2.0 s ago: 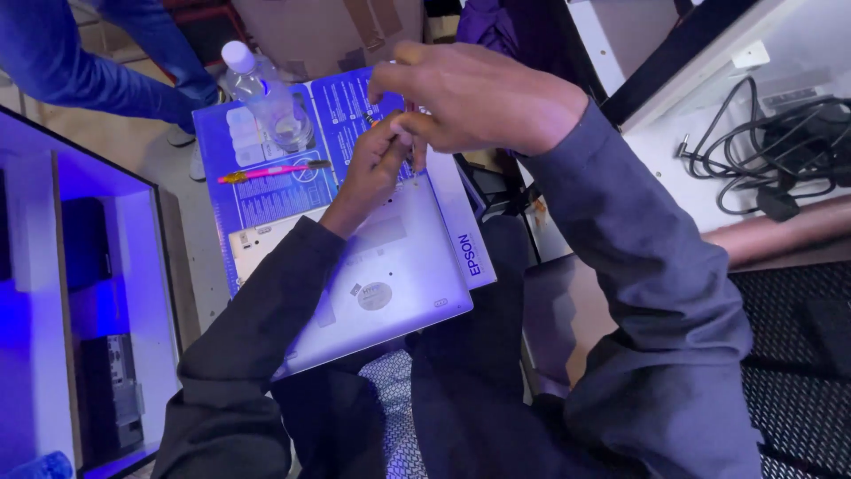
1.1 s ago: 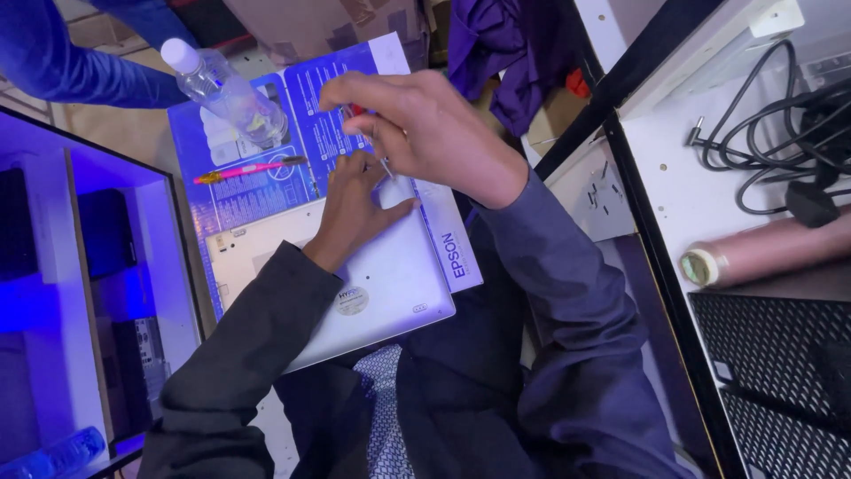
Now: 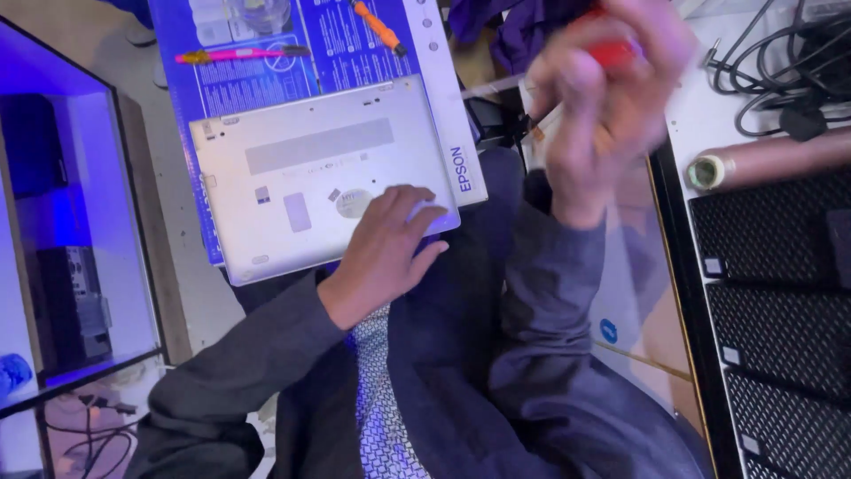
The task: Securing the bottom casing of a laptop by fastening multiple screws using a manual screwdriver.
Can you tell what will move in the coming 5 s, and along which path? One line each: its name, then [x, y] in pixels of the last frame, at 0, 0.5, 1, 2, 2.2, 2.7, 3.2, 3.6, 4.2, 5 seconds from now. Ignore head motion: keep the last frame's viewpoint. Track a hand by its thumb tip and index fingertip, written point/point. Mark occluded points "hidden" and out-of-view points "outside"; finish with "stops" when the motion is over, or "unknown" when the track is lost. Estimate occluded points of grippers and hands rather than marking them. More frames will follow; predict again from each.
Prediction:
long screwdriver with red handle: [585, 73] [545, 323] [523, 317] [495, 307] [495, 316] [481, 313] [491, 323] [490, 332] [484, 329] [458, 287]
left hand: [436, 240]/[440, 203] [448, 238]/[446, 217] [453, 233]/[443, 221] [481, 279]/[471, 269] [486, 299]/[490, 291] [481, 300]/[490, 292] [487, 313]/[501, 306] [489, 322]/[498, 314] [484, 317]/[496, 312] [453, 296]/[453, 257]
right hand: [575, 66]/[601, 35] [587, 396]/[632, 390] [560, 388]/[593, 380] [508, 331]/[532, 342] [507, 335]/[531, 344] [493, 373]/[518, 375] [503, 364]/[505, 368] [478, 368]/[518, 361] [478, 367]/[494, 357] [472, 329]/[479, 322]

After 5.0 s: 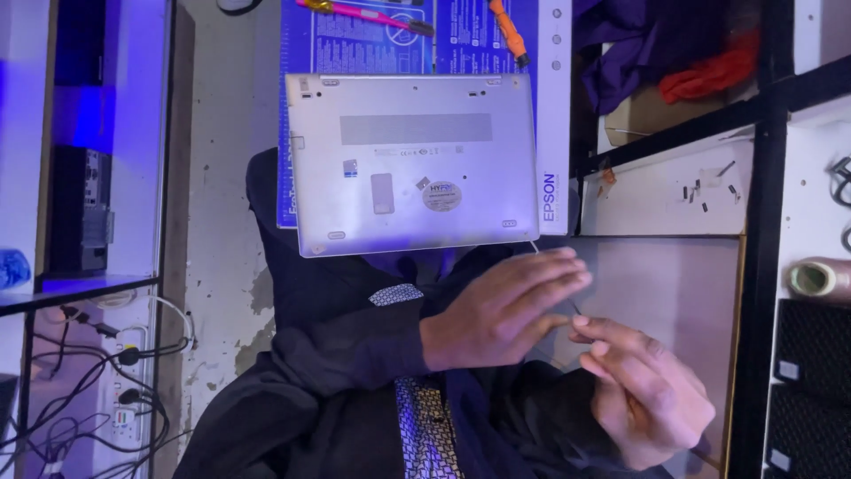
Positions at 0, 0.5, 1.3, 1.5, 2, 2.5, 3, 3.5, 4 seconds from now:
long screwdriver with red handle: [577, 311] [579, 306] [466, 138] [456, 128] [447, 124] [429, 146] [461, 162] [487, 161] [470, 182]
left hand: [562, 317]/[579, 280] [338, 254]/[320, 230] [436, 227]/[417, 185] [437, 225]/[415, 181] [430, 218]/[414, 180] [432, 166]/[438, 146] [479, 182]/[471, 147] [462, 177]/[462, 163] [460, 186]/[466, 171]
right hand: [582, 357]/[598, 353] [581, 339]/[612, 333] [510, 110]/[535, 46] [488, 102]/[510, 46] [458, 98]/[491, 76] [419, 134]/[431, 103] [460, 165]/[468, 149] [530, 193]/[485, 163] [509, 191]/[494, 173]

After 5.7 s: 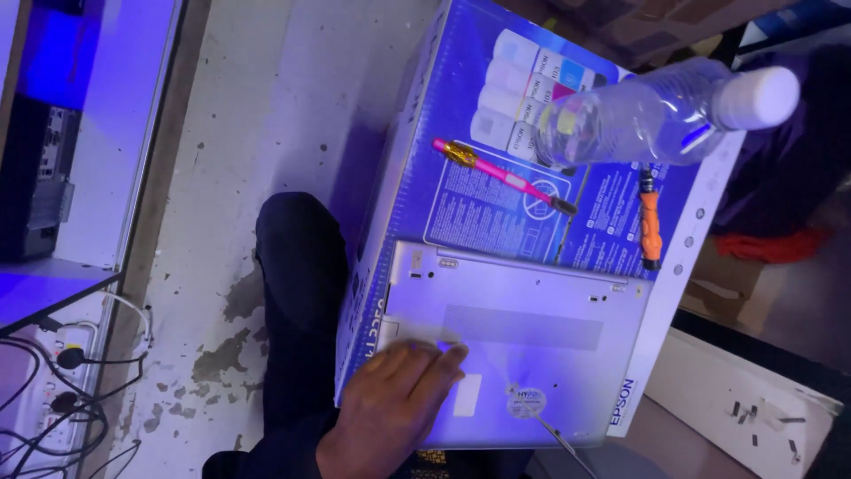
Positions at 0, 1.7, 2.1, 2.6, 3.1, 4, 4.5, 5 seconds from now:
left hand: [458, 376]/[459, 349] [449, 398]/[459, 379] [396, 424]/[408, 417] outside/[375, 470] [394, 470]/[376, 465] outside outside outside

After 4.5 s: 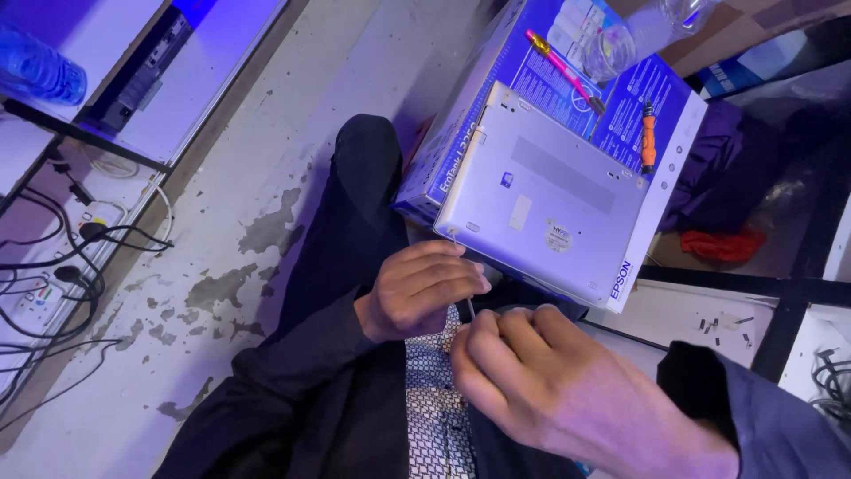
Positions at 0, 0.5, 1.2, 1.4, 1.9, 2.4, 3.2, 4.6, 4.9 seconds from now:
long screwdriver with red handle: [471, 309] [473, 294] [461, 308] [463, 306] [580, 298] [581, 278] [578, 256] [576, 239] [583, 233]
left hand: [471, 292]/[483, 284] [468, 305]/[480, 286] [470, 311]/[474, 295] [447, 309]/[459, 271] [457, 253]/[445, 190] [520, 241]/[522, 212] [543, 242]/[541, 207] [576, 229]/[568, 200] [569, 230]/[567, 214]
right hand: [494, 351]/[468, 328] [494, 338]/[469, 316] [471, 347]/[459, 333] [469, 338]/[465, 330] [653, 370]/[680, 363] [653, 349]/[667, 346] [639, 327]/[653, 327] [612, 319]/[623, 318] [604, 321]/[620, 320]

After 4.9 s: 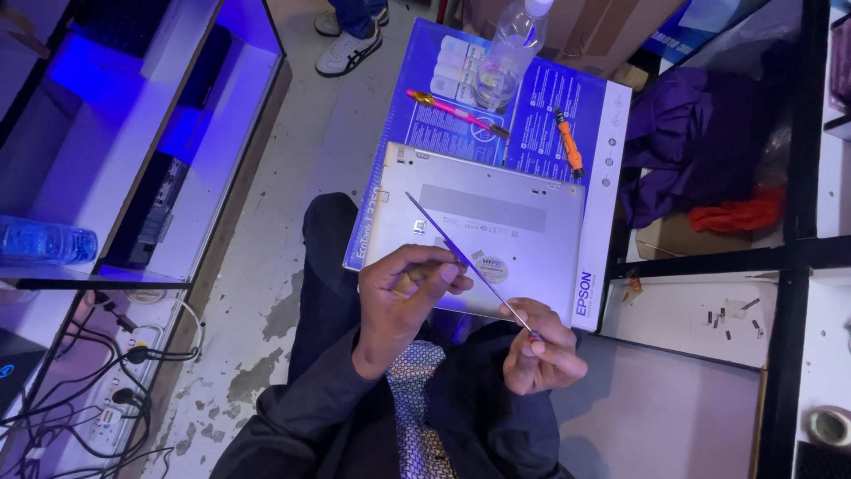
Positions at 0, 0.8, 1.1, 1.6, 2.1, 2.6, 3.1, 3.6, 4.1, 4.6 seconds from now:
long screwdriver with red handle: [479, 273] [515, 274] [557, 287] [540, 312] [543, 307] [595, 236] [595, 257] [544, 192] [525, 160] [504, 150]
left hand: [454, 278]/[452, 262] [429, 248]/[414, 245] [410, 238]/[409, 219] [404, 252]/[409, 243] [408, 242]/[420, 237] [414, 234]/[406, 208] [429, 215]/[421, 180] stops
right hand: [531, 350]/[547, 345] [571, 321]/[586, 311] [637, 344]/[647, 329] [624, 367]/[640, 350] [618, 354]/[644, 346] [674, 261]/[712, 234] [674, 265]/[635, 256] [568, 205]/[558, 192] [562, 159]/[554, 151] [544, 117]/[517, 163]

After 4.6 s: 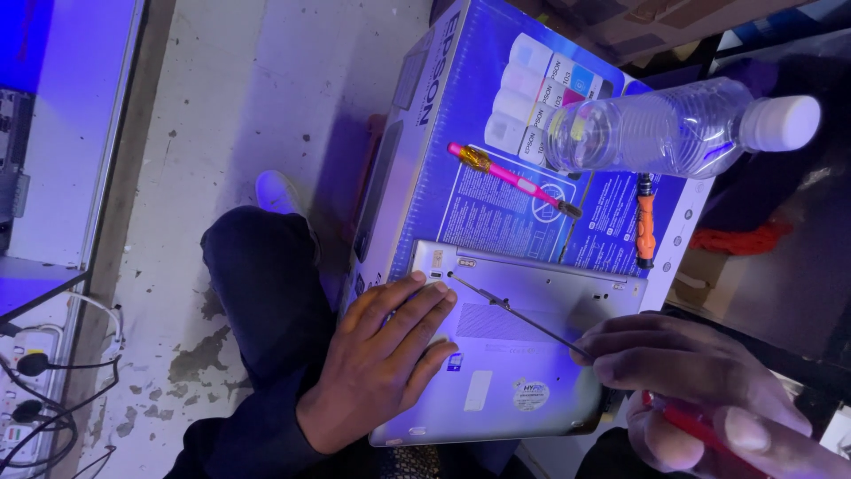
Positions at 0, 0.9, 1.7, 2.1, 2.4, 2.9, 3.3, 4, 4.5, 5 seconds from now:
long screwdriver with red handle: [605, 366] [584, 374] [597, 376] [587, 393] [593, 375] [557, 400] [587, 381] [552, 363] [555, 358] [568, 376]
left hand: [453, 348]/[448, 295] [451, 345]/[449, 297] [447, 349]/[449, 303] [446, 349]/[447, 306] [447, 352]/[448, 310] [445, 361]/[450, 319] stops
right hand: [713, 399]/[615, 378] [594, 417]/[607, 425] [598, 391]/[646, 378] [596, 425]/[620, 366] [640, 394]/[547, 314] [609, 459]/[597, 425] [640, 432]/[577, 359] [627, 402]/[574, 339] [625, 412]/[587, 365] [652, 432]/[606, 398]

